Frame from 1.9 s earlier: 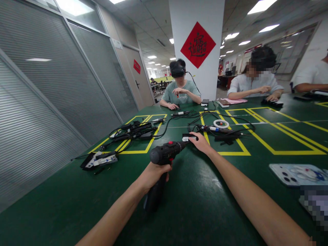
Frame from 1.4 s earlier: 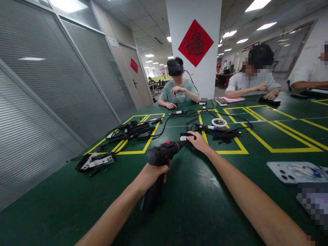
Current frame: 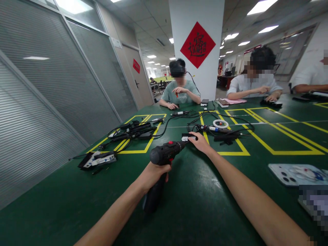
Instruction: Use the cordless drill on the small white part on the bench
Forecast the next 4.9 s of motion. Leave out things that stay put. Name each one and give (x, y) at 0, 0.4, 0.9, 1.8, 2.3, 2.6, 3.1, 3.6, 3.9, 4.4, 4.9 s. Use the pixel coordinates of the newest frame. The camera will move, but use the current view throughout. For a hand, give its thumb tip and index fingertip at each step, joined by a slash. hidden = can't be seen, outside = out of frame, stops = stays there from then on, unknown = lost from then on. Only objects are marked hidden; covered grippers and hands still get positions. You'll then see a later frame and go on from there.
black and red cordless drill: (163, 159) (163, 158) (163, 158) (163, 158) (162, 158) (163, 158) (162, 158) (163, 157) (163, 158) (162, 160) (177, 183)
left hand: (171, 168)/(173, 165) (172, 167)/(173, 165) (172, 168)/(173, 166) (172, 167)/(174, 165) (173, 167)/(174, 166) (172, 167)/(174, 165) (173, 167)/(174, 165) (173, 167)/(173, 166) (172, 167)/(174, 165) (170, 168)/(173, 164) (177, 187)/(180, 173)

